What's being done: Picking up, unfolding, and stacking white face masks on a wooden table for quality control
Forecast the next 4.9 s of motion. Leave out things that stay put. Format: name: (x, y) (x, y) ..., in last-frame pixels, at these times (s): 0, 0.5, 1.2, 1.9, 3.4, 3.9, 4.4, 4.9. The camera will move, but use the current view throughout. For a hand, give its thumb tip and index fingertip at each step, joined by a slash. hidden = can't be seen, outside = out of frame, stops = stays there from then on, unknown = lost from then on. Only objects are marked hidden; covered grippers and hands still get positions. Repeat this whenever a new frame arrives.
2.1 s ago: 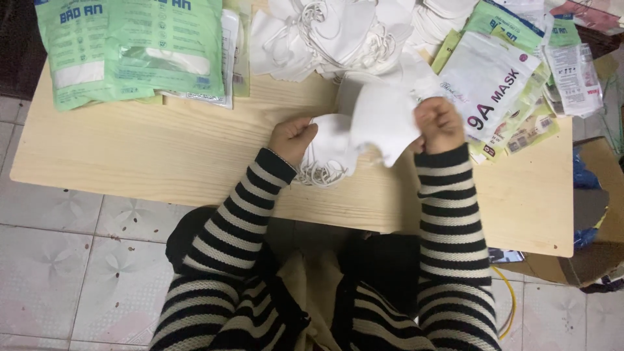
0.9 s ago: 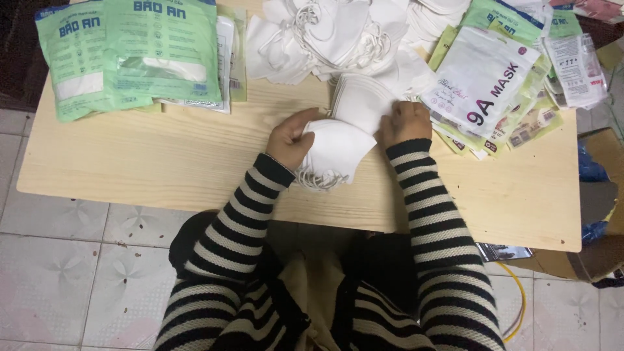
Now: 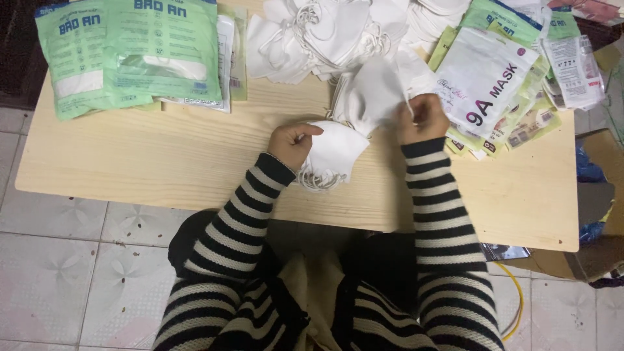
white face mask: (375, 93) (340, 142) (328, 150) (327, 148) hidden hidden hidden hidden
white face mask: hidden (367, 98) (367, 98) (369, 99) (333, 145) (329, 145) hidden hidden
white face mask: hidden hidden hidden hidden (363, 100) (380, 100) (336, 139) (335, 141)
left hand: (308, 136)/(321, 128) (319, 116)/(320, 127) (313, 125)/(316, 125) (310, 125)/(313, 117) (313, 119)/(321, 131) (313, 121)/(321, 129) (313, 118)/(322, 124) (314, 123)/(321, 123)
right hand: (406, 104)/(411, 105) (367, 135)/(373, 128) (382, 116)/(394, 104) (404, 98)/(409, 102) (380, 113)/(393, 103) (410, 100)/(415, 99) (360, 128)/(366, 126) (380, 107)/(392, 109)

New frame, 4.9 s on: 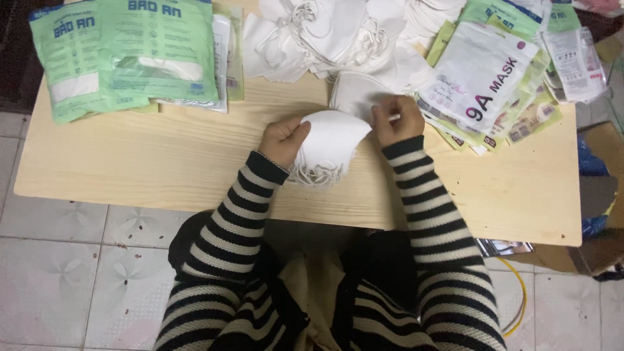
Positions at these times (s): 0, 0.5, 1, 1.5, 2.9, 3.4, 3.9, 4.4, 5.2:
bunch of white face masks: (326, 147) (297, 123) (277, 127) (334, 146) (336, 153) (338, 154) (336, 154) (327, 154) (330, 148)
white face mask: (331, 139) (298, 115) (275, 119) hidden hidden hidden hidden hidden hidden
white face mask: (359, 94) (359, 94) (368, 52) (361, 136) (351, 147) (354, 148) (350, 148) hidden hidden
white face mask: hidden hidden hidden (366, 101) (366, 101) (366, 101) (368, 102) (367, 123) (370, 121)
left hand: (310, 122)/(317, 122) (272, 104)/(279, 92) (247, 113)/(254, 107) (311, 119)/(318, 123) (315, 137)/(326, 135) (319, 136)/(332, 133) (316, 137)/(330, 133) (317, 124)/(322, 130) (318, 116)/(320, 114)
right hand: (376, 105)/(389, 106) (355, 64)/(355, 59) (352, 41)/(350, 38) (367, 128)/(366, 123) (382, 109)/(395, 95) (378, 109)/(391, 98) (392, 97)/(399, 98) (390, 101)/(400, 98) (400, 105)/(405, 102)

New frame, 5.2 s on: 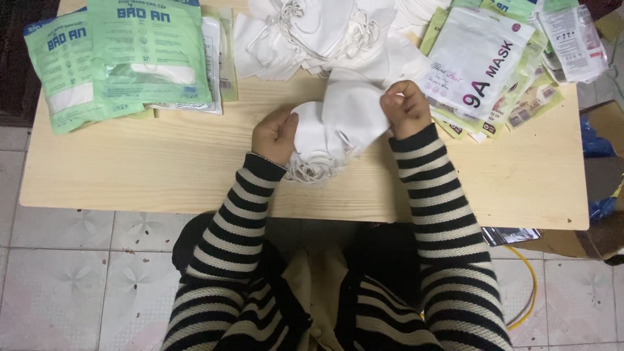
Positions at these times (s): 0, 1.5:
right hand: (384, 96)/(389, 92) (358, 107)/(361, 107)

